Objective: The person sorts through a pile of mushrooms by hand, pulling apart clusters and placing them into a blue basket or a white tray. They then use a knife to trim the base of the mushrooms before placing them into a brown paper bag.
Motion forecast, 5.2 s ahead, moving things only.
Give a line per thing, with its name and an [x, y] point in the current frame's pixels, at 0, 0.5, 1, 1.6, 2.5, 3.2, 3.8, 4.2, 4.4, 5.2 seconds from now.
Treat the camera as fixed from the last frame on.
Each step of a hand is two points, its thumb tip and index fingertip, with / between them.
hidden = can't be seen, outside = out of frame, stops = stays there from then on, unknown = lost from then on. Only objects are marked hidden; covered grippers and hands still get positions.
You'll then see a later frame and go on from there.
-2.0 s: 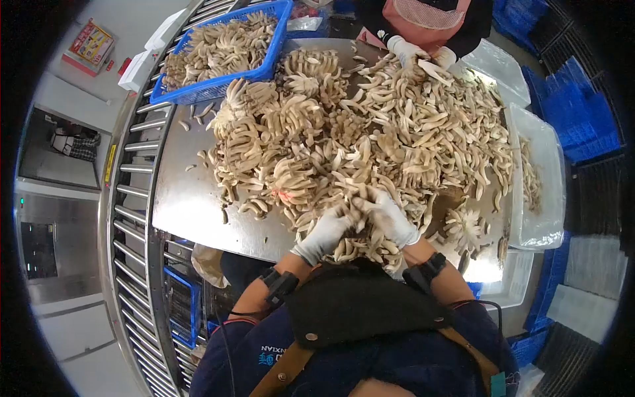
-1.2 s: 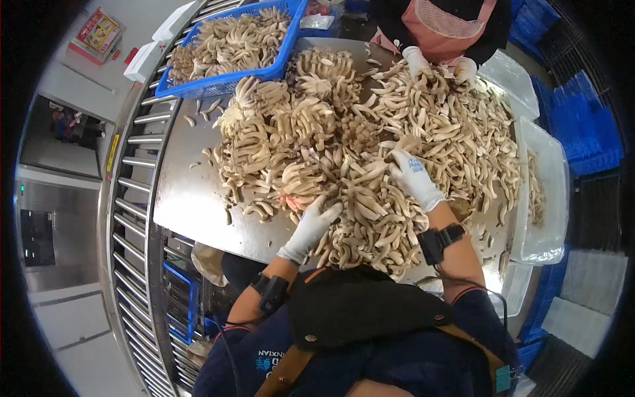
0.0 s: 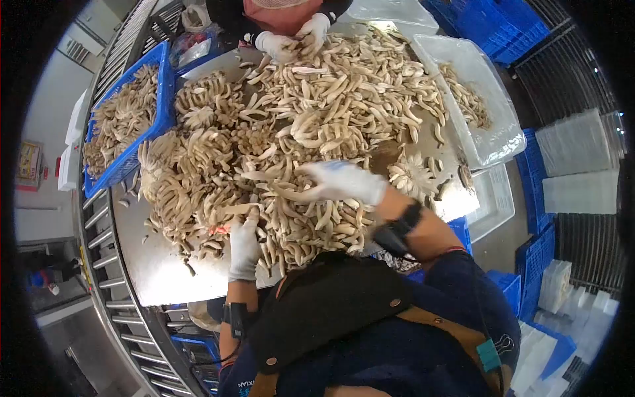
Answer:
large fan-shaped mushroom cluster: [412, 175] [388, 169] [274, 200] [261, 213] [237, 209] [239, 212] [240, 217] [253, 212] [256, 209] [270, 194]
left hand: [258, 218]/[253, 203] [282, 203]/[290, 193] [273, 223]/[262, 203] [249, 227]/[244, 203] [248, 219]/[247, 194] [242, 215]/[236, 203] [253, 217]/[248, 205] [263, 212]/[261, 198] [270, 216]/[271, 202] [279, 214]/[276, 201]
right hand: [306, 193]/[310, 166] [388, 192]/[400, 145] [291, 228]/[282, 170] [311, 188]/[312, 162] [271, 223]/[270, 209] [264, 213]/[264, 197] [270, 206]/[268, 195] [276, 210]/[269, 203] [275, 221]/[269, 196] [274, 205]/[266, 184]

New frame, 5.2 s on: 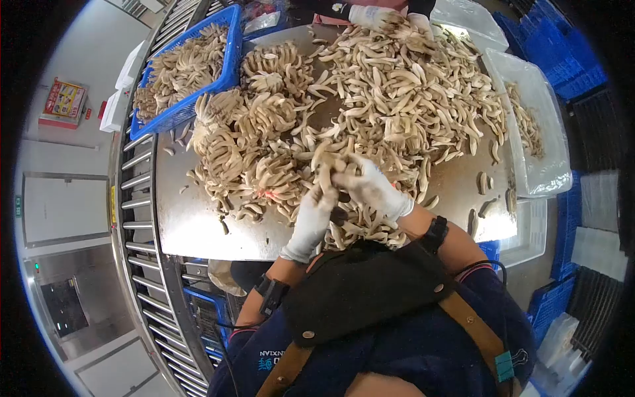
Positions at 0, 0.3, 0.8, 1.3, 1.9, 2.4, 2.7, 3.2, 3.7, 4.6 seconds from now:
large fan-shaped mushroom cluster: [331, 169] [341, 125] hidden hidden hidden hidden hidden hidden hidden hidden
brown-capped mushroom cluster: hidden [336, 161] [343, 160] [335, 181] [321, 178] [303, 174] [307, 172] [318, 172] [327, 192] hidden
left hand: [336, 191]/[334, 178] [282, 149]/[317, 154] [343, 164]/[342, 146] [335, 183]/[330, 167] [319, 179]/[334, 171] [301, 172]/[314, 161] [313, 187]/[322, 169] [326, 185]/[325, 161] [334, 197]/[338, 195] [334, 150]/[336, 140]
right hand: [336, 180]/[330, 158] [358, 141]/[369, 107] [361, 182]/[366, 156] [350, 208]/[350, 184] [344, 199]/[346, 177] [337, 191]/[340, 170] [331, 177]/[333, 156] [334, 172]/[335, 160] [332, 182]/[328, 171] [344, 124]/[338, 111]

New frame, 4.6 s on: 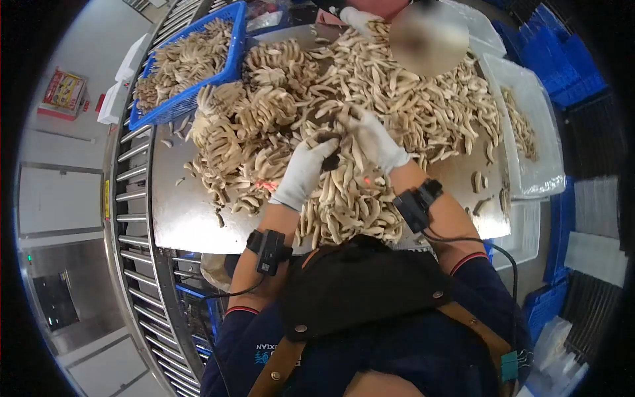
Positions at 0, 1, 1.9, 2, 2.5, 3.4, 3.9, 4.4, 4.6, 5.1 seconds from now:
long-stemmed mushroom cluster: [334, 129] [318, 153] [314, 163] [311, 164] [324, 166] hidden hidden hidden hidden hidden
heap of loose mushrooms: [347, 206] [347, 206] [347, 206] [347, 206] [347, 206] [360, 198] [413, 157] [432, 132] stops
left hand: [335, 140]/[338, 131] [321, 153]/[325, 140] [311, 156]/[334, 148] [308, 155]/[331, 149] [339, 180]/[340, 169] [321, 210]/[306, 188] [399, 201]/[396, 172] [360, 199]/[361, 177] [341, 171]/[338, 160] [349, 155]/[338, 130]
right hand: [346, 116]/[340, 104] [355, 153]/[355, 136] [335, 162]/[336, 146] [334, 163]/[335, 147] [334, 165]/[327, 146] [380, 170]/[372, 161] [427, 199]/[426, 193] [364, 123]/[368, 109] [367, 145]/[364, 124] [364, 148]/[363, 137]

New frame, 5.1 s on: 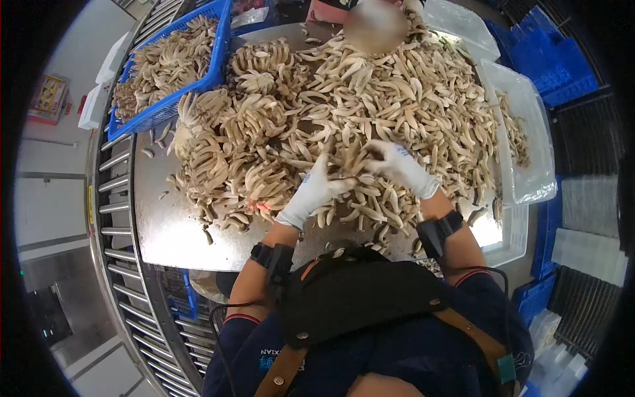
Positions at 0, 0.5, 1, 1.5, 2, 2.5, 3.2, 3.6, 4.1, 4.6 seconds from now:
small tan mushroom cluster: [347, 161] [326, 174] [323, 185] [332, 185] [348, 183] [339, 182] [341, 181] [338, 181] hidden hidden
round beige mushroom cluster: [269, 186] [269, 186] [269, 186] [269, 186] [269, 186] [269, 186] [269, 186] [269, 186] [273, 190] [300, 173]
left hand: [348, 177]/[335, 147] [320, 179]/[322, 156] [331, 193]/[317, 162] [329, 191]/[338, 183] [351, 198]/[354, 184] [353, 200]/[355, 184] [351, 194]/[350, 188] [341, 188]/[344, 181] [265, 158]/[245, 142] [310, 183]/[306, 178]
right hand: [364, 168]/[362, 155] [338, 200]/[339, 169] [340, 200]/[338, 183] [346, 199]/[347, 175] [359, 191]/[352, 178] [351, 178]/[349, 158] [367, 186]/[362, 161] [347, 181]/[345, 168] [335, 235]/[323, 216] [329, 213]/[335, 167]

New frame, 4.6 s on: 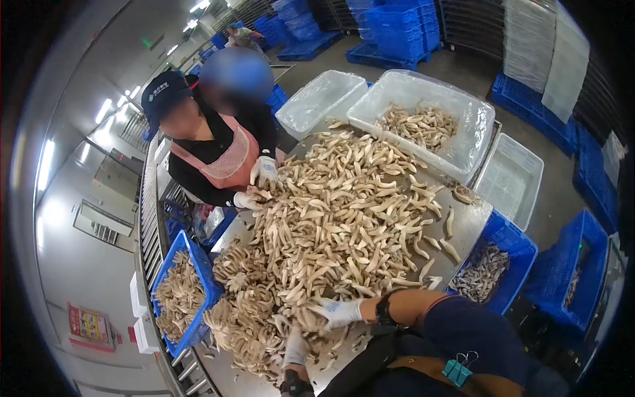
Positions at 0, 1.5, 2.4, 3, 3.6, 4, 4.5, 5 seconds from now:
round beige mushroom cluster: [303, 318] [308, 311] [278, 316] [290, 324] [285, 323] [297, 317] [303, 315] [298, 317]
left hand: [302, 322]/[304, 319] [297, 318]/[279, 316] [293, 330]/[290, 320] [301, 330]/[293, 318] [282, 327]/[281, 315] [304, 328]/[307, 321] [298, 324]/[302, 320] [292, 324]/[290, 317]
right hand: [322, 333]/[305, 304] [334, 328]/[333, 307] [299, 325]/[291, 315] [294, 327]/[290, 317] [292, 317]/[286, 305] [290, 325]/[287, 319] [292, 318]/[286, 317] [295, 310]/[293, 312]

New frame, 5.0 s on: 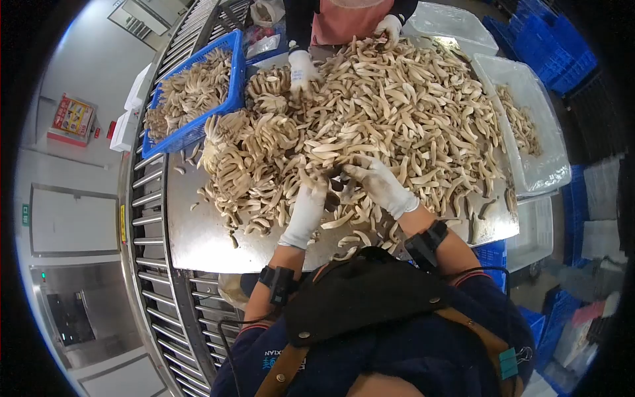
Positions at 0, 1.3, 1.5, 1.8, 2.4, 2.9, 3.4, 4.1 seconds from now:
compact beige mushroom cluster: hidden [355, 182] [347, 188] [335, 204] [311, 193] [303, 193] [301, 184] [299, 189]
left hand: [325, 179]/[320, 171] [353, 194]/[334, 168] [343, 198]/[319, 175] [333, 206]/[329, 194] [300, 197]/[307, 192] [284, 197]/[305, 188] [292, 192]/[304, 186] [291, 188]/[295, 179]
right hand: [347, 167]/[338, 166] [369, 201]/[362, 186] [360, 197]/[358, 182] [343, 216]/[345, 194] [350, 231]/[347, 207] [318, 196]/[321, 178] [319, 190]/[315, 177] [315, 194]/[318, 183]

